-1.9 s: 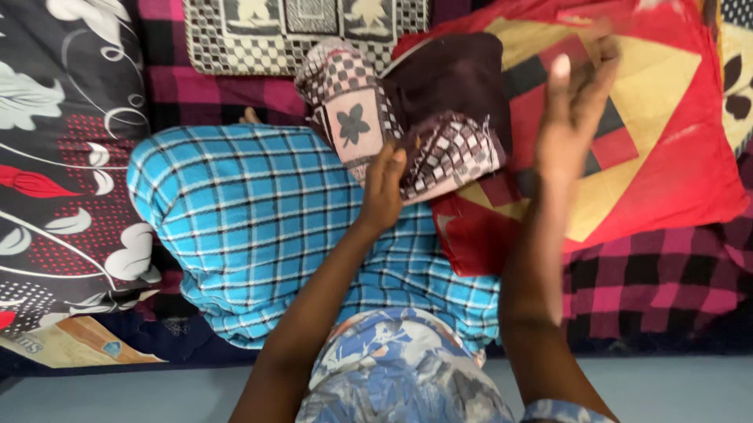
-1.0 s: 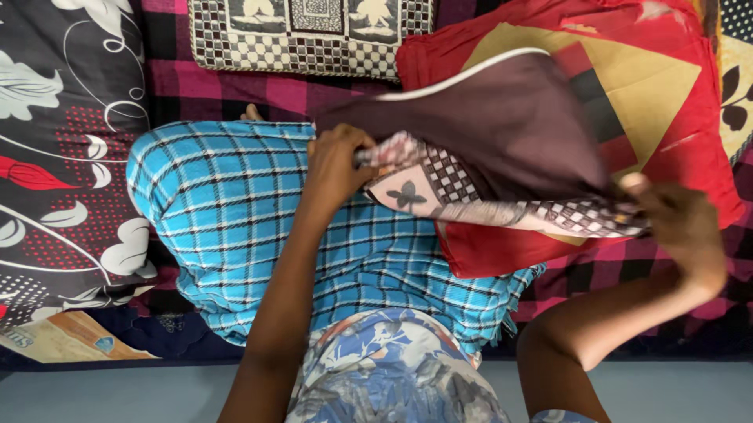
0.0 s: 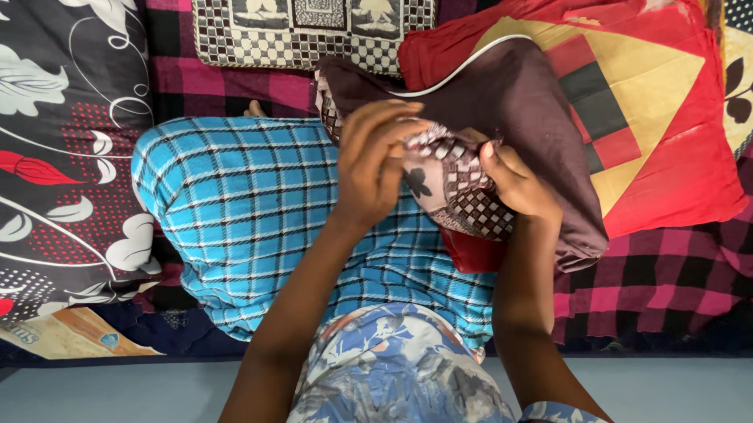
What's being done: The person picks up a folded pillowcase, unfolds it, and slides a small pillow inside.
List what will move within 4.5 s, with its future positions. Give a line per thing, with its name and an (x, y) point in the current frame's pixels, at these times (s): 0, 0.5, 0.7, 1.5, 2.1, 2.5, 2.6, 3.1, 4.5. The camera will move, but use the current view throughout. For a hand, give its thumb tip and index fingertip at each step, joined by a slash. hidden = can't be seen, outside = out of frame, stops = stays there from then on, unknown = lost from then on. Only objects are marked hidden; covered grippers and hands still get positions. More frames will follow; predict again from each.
maroon patterned pillowcase: (482, 135) (478, 138) (480, 139) (464, 133) (465, 127) (430, 138) (425, 141) (405, 116) (400, 143)
left hand: (400, 142)/(413, 124) (434, 149)/(427, 141) (409, 148)/(404, 142) (353, 123)/(343, 113) (336, 134)/(328, 142) (315, 210)/(309, 152) (312, 227)/(315, 190) (332, 202)/(346, 169) (346, 134)/(332, 86)
right hand: (485, 145)/(464, 141) (510, 129)/(496, 146) (504, 116)/(488, 138) (412, 164)/(468, 99) (378, 200)/(409, 129) (502, 205)/(496, 175) (524, 212)/(535, 187) (521, 193)/(503, 172) (465, 115)/(474, 80)

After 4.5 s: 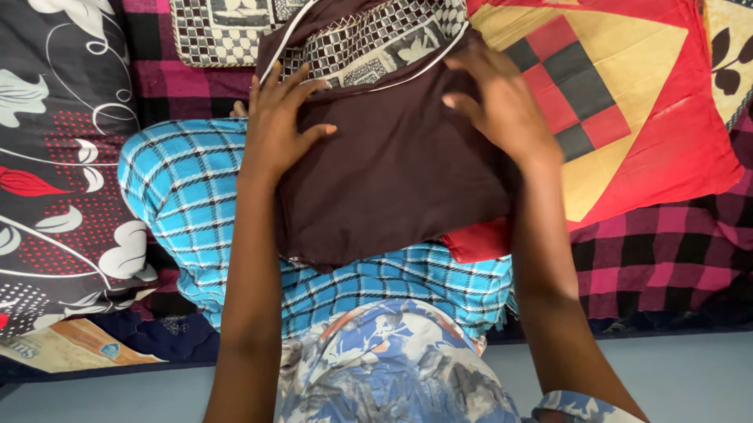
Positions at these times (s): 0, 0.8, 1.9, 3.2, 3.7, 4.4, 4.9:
maroon patterned pillowcase: (388, 135) (398, 150) (408, 142) (487, 143) (409, 125) (462, 106) (399, 84)
left hand: (334, 129)/(316, 81) (276, 106)/(288, 94) (445, 203)/(444, 174) (368, 191)/(350, 187) (326, 108)/(316, 134) (372, 175)/(362, 173) (360, 171)/(358, 140)
right hand: (452, 103)/(459, 66) (473, 138)/(481, 102) (526, 89)/(564, 117) (655, 100)/(647, 116) (468, 189)/(513, 126) (494, 108)/(515, 115) (458, 66)/(490, 27)

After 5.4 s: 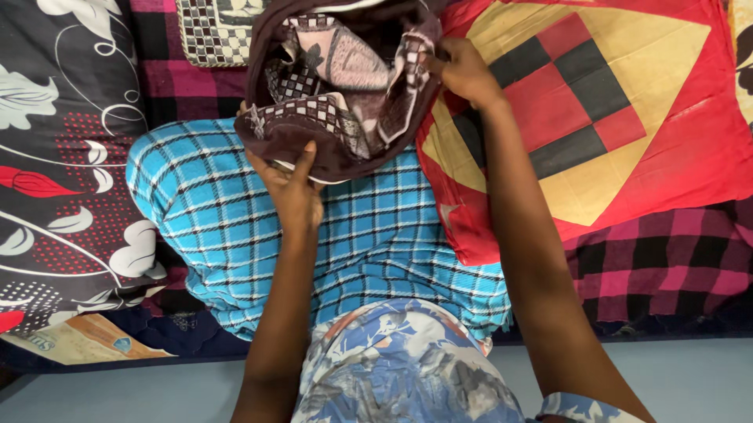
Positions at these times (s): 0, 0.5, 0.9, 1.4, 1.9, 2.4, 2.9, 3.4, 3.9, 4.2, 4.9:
maroon patterned pillowcase: (341, 85) (474, 94) (450, 94) (429, 27) (425, 86) (361, 120) (369, 113) (384, 125) (357, 131) (354, 132) (391, 153)
left hand: (312, 151)/(250, 132) (280, 153)/(266, 127) (357, 108)/(325, 89) (246, 62)/(239, 21) (281, 115)/(270, 98) (264, 158)/(233, 144) (221, 166)/(207, 152) (367, 113)/(354, 91) (411, 99)/(412, 99) (415, 108)/(412, 109) (376, 118)/(355, 88)
right hand: (426, 55)/(431, 48) (587, 114)/(627, 72) (531, 95)/(539, 54) (568, 41)/(553, 19) (572, 68)/(557, 27) (488, 86)/(500, 99) outside (493, 35)/(491, 29) (480, 51)/(491, 42) (447, 89)/(463, 75) (542, 153)/(557, 136)

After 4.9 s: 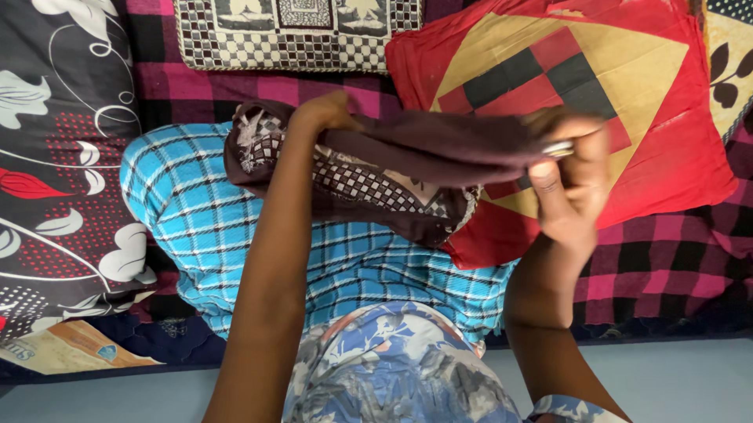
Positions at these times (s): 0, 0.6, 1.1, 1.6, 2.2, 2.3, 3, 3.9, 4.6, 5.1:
maroon patterned pillowcase: (388, 159) (406, 123) (411, 127) (410, 131) (410, 128) (413, 131) (414, 127) (407, 94) (394, 84) (399, 71)
left hand: (372, 125)/(351, 96) (287, 31)/(256, 35) (370, 105)/(361, 110) (376, 132)/(357, 124) (393, 99)/(378, 91) (387, 88)/(373, 91) (398, 95)/(387, 72) outside/(289, 3) (271, 88)/(249, 62) (305, 157)/(258, 100)
right hand: (538, 158)/(551, 142) (624, 56)/(632, 87) (474, 79)/(479, 55) (416, 79)/(424, 91) (425, 75)/(436, 58) (410, 111)/(419, 83) (414, 112)/(422, 97) (439, 103)/(464, 74) (551, 73)/(534, 31) (503, 81)/(570, 32)

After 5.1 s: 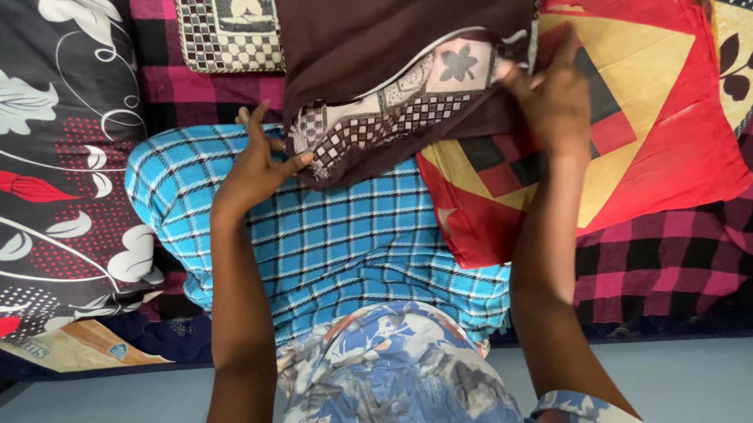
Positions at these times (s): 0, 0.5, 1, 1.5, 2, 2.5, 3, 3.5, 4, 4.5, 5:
maroon patterned pillowcase: (400, 71) (420, 79) (416, 80) (421, 87) (416, 81) (405, 78) (356, 82) (387, 46) (390, 37) (375, 24) (381, 22)
red and yellow patchwork pillow: (594, 123) (594, 123) (594, 123) (594, 123) (591, 122) (676, 44) (602, 91) (428, 211) (421, 188) (421, 188) (423, 169)
left hand: (308, 157)/(261, 102) (301, 153)/(289, 98) (314, 160)/(289, 122) (341, 189)/(321, 135) (406, 197)/(396, 150) (398, 204)/(394, 161) (356, 164)/(368, 132) (290, 106)/(278, 90) (295, 94)/(287, 67) (289, 70)/(246, 22) (287, 84)/(279, 71)
right hand: (505, 78)/(573, 27) (552, 102)/(561, 71) (555, 110)/(554, 80) (543, 125)/(573, 78) (632, 62)/(688, 56) (701, 40)/(737, 33) outside/(751, 62) (511, 158)/(551, 146) (479, 59)/(498, 62) (480, 21)/outside (298, 120)/(335, 90)

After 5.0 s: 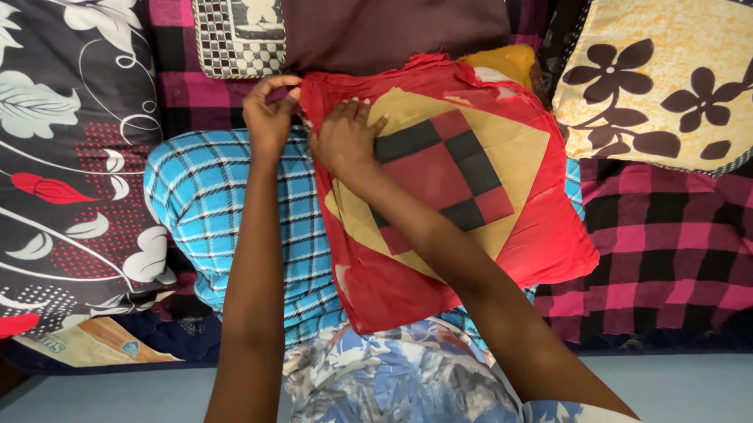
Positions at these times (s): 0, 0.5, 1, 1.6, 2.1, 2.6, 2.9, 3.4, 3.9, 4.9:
maroon patterned pillowcase: (394, 29) (382, 39) (386, 38) (366, 54) (366, 47) (358, 59) (360, 58) (344, 62) (360, 63) (416, 53)
red and yellow patchwork pillow: (435, 182) (440, 187) (444, 191) (448, 188) (439, 187) (442, 203) (448, 200) (448, 197) (454, 200) (451, 193)
left hand: (299, 90)/(292, 77) (312, 105)/(292, 75) (299, 81)/(302, 77) (340, 159)/(351, 147) (344, 148)/(342, 131) (432, 63)/(433, 62) (421, 71)/(430, 58) (427, 42)/(427, 32) (485, 33)/(490, 27) (329, 138)/(330, 113)
right hand: (309, 127)/(346, 97) (352, 119)/(359, 121) (345, 130)/(344, 117) (360, 108)/(368, 98) (476, 75)/(530, 36) (455, 130)/(465, 98) (471, 135)/(452, 108) (474, 148)/(457, 113) (491, 137)/(471, 95) (472, 108)/(479, 98)

